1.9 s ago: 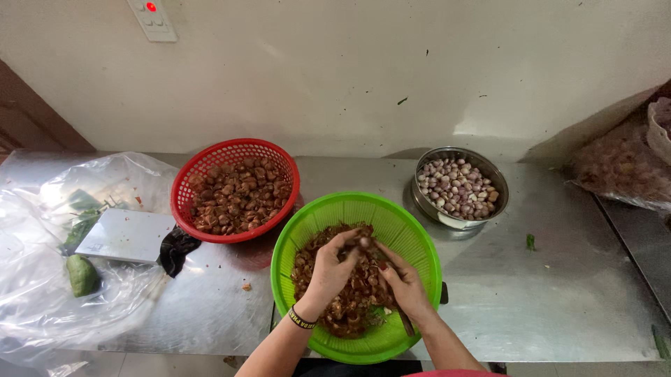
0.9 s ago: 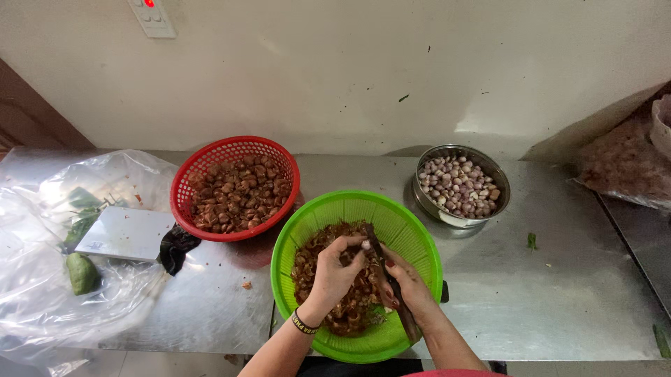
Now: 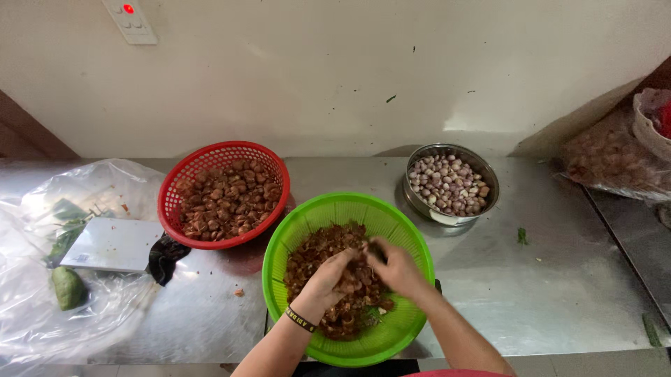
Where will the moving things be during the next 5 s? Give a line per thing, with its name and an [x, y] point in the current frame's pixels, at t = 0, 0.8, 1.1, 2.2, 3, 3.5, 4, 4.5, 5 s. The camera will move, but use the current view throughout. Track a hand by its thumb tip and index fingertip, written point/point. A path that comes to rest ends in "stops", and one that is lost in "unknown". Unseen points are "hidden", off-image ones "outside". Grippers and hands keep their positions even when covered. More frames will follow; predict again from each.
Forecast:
dark-bladed knife: [382, 259] [369, 253] [368, 252] [371, 269] [373, 290] [375, 282] [377, 286] [382, 291] [382, 291]
left hand: [351, 251]/[363, 254] [352, 259]/[349, 238] [352, 258]/[349, 247] [344, 247]/[350, 238] [349, 246]/[353, 238] [334, 242]/[341, 231] [347, 252]/[353, 244] [355, 258]/[360, 254] [349, 251]/[355, 245]
right hand: [366, 256]/[365, 244] [359, 253]/[358, 228] [359, 255]/[359, 231] [361, 274]/[360, 239] [364, 265]/[357, 247] [370, 263]/[363, 239] [372, 267]/[360, 246] [373, 270]/[365, 251] [374, 266]/[363, 246]

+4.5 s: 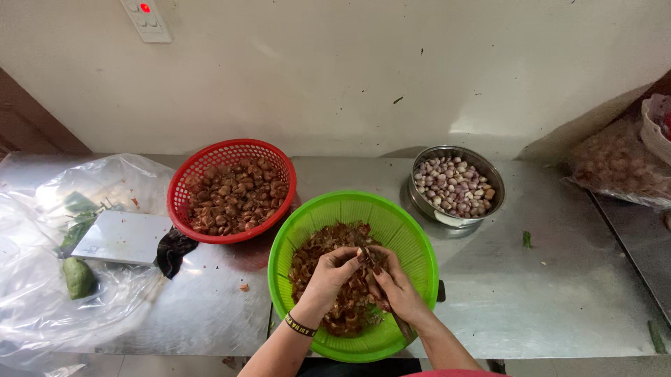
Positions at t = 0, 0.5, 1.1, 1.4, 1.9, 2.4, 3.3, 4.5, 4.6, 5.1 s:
dark-bladed knife: [386, 291] [385, 291] [388, 287] [385, 287] [383, 293] [390, 284] [383, 283] [391, 284] [391, 276] [382, 273]
pale shallot: [360, 252] [356, 245] [356, 253] [356, 251] [351, 253] [356, 246] [347, 241] [352, 246] [355, 247] [350, 243]
left hand: [359, 257]/[364, 254] [354, 250]/[359, 245] [351, 253]/[359, 248] [351, 255]/[359, 247] [352, 262]/[359, 245] [354, 253]/[365, 240] [351, 255]/[350, 221] [341, 243]/[348, 243] [346, 244]/[353, 246] [346, 240]/[355, 248]
right hand: [377, 269]/[369, 250] [378, 266]/[367, 246] [384, 266]/[370, 251] [382, 269]/[369, 247] [374, 281]/[365, 251] [379, 262]/[366, 241] [376, 266]/[365, 242] [375, 251]/[373, 229] [373, 260]/[371, 236] [369, 260]/[362, 240]

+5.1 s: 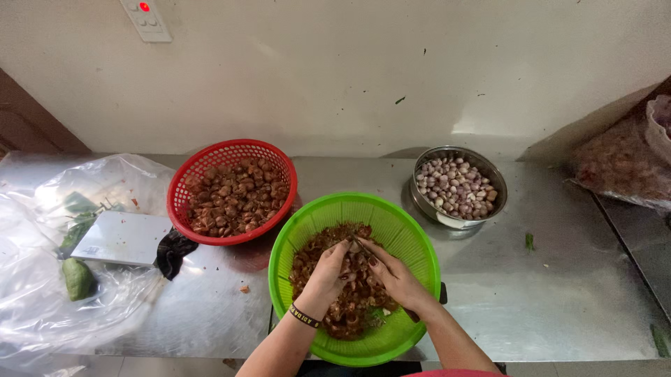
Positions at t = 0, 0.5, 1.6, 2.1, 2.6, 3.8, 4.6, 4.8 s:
dark-bladed knife: [383, 274] [390, 272] [387, 260] [386, 259] [402, 268] [376, 271] [371, 268] [370, 268]
pale shallot: [351, 244] [375, 244] hidden hidden hidden hidden hidden hidden
small brown-skinned shallot: hidden hidden [365, 254] [369, 259] [349, 244] stops
left hand: [347, 241]/[356, 249] [351, 249]/[358, 254] [363, 254]/[365, 252] [368, 265]/[369, 262] [341, 242]/[349, 231] [353, 247]/[356, 239] [349, 242]/[356, 237] [349, 246]/[354, 243]
right hand: [370, 261]/[363, 241] [376, 244]/[371, 230] [372, 249]/[370, 223] [376, 256]/[373, 229] [386, 251]/[389, 228] [367, 270]/[371, 242] stops

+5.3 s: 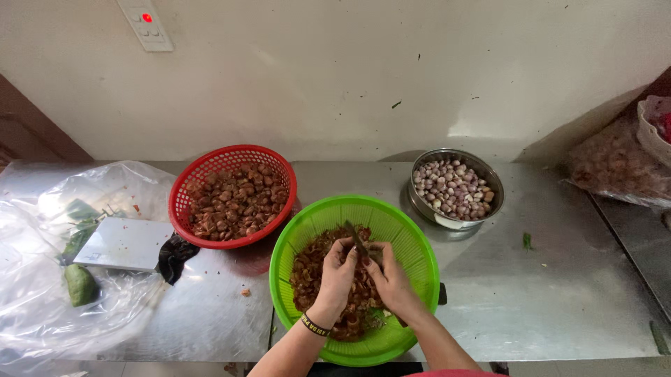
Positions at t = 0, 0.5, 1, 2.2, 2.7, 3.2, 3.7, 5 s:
dark-bladed knife: [373, 268] [374, 265] [376, 273] [390, 282] [390, 291] [383, 267] [386, 269] [384, 290]
small brown-skinned shallot: [353, 248] [351, 245] [360, 247] [355, 253] [353, 251] [361, 255] [368, 254] [356, 246]
left hand: [356, 247]/[358, 241] [354, 247]/[357, 243] [356, 253]/[360, 239] [353, 256]/[352, 237] [348, 253]/[354, 240] [356, 256]/[358, 250] [364, 260]/[363, 249] [351, 249]/[353, 244]
right hand: [367, 259]/[370, 246] [368, 264]/[370, 249] [371, 253]/[370, 247] [381, 264]/[368, 250] [378, 263]/[371, 251] [368, 260]/[370, 249] [377, 251]/[371, 257] [374, 266]/[367, 246]

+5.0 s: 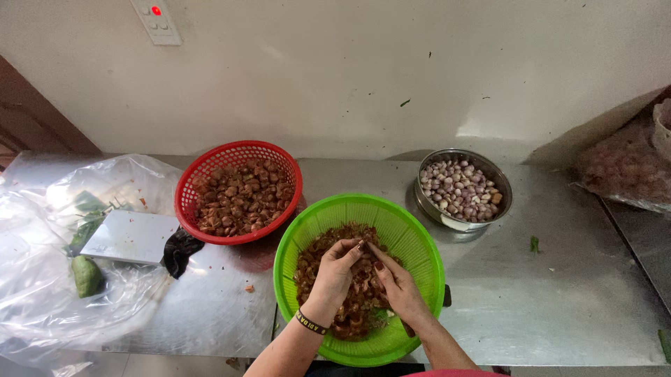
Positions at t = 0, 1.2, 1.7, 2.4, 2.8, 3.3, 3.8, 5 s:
dark-bladed knife: [388, 290] [395, 280] [382, 275] [390, 291] [404, 281] [380, 267] [461, 190] [389, 265]
left hand: [355, 248]/[358, 242] [356, 246]/[359, 236] [363, 255]/[346, 221] [365, 252]/[365, 254] [356, 246]/[364, 241] [366, 251]/[372, 254] [275, 160]/[273, 151] [360, 257]/[362, 240]
right hand: [378, 265]/[371, 245] [396, 257]/[383, 243] [371, 275]/[373, 248] [388, 265]/[374, 257] [403, 260]/[398, 245] [373, 269]/[372, 251] [456, 195]/[470, 177] [370, 261]/[376, 243]

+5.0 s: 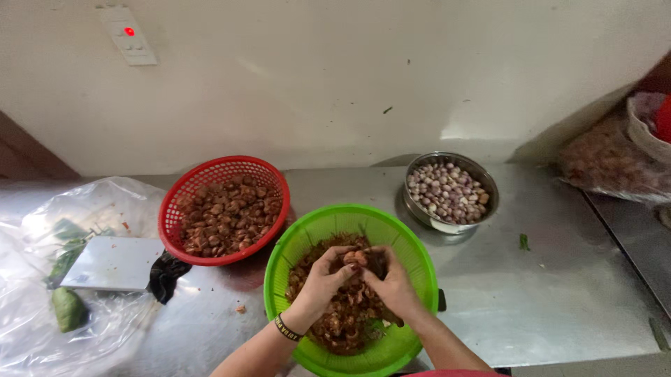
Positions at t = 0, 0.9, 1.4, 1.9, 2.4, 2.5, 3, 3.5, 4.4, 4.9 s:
dark-bladed knife: [383, 272] [388, 290] [385, 283] [368, 287] [378, 295] [380, 287] [386, 280] [375, 304] [387, 304] [385, 305]
reddish-brown shallot: [355, 259] [364, 279] [347, 256] [338, 261] [350, 255] [352, 254] [346, 253] [345, 259] [349, 263] [348, 267]
left hand: [353, 267]/[354, 249] [348, 280]/[351, 267] [346, 260]/[345, 255] [343, 259]/[342, 252] [350, 264]/[350, 255] [348, 262]/[351, 251] [345, 258]/[349, 247] [347, 263]/[341, 258] [349, 266]/[352, 260] [351, 271]/[346, 261]
right hand: [364, 270]/[369, 251] [367, 276]/[366, 283] [388, 257]/[372, 258] [358, 286]/[358, 254] [367, 274]/[363, 256] [375, 267]/[362, 255] [385, 257]/[372, 252] [365, 282]/[355, 255] [374, 279]/[358, 258] [375, 285]/[358, 262]

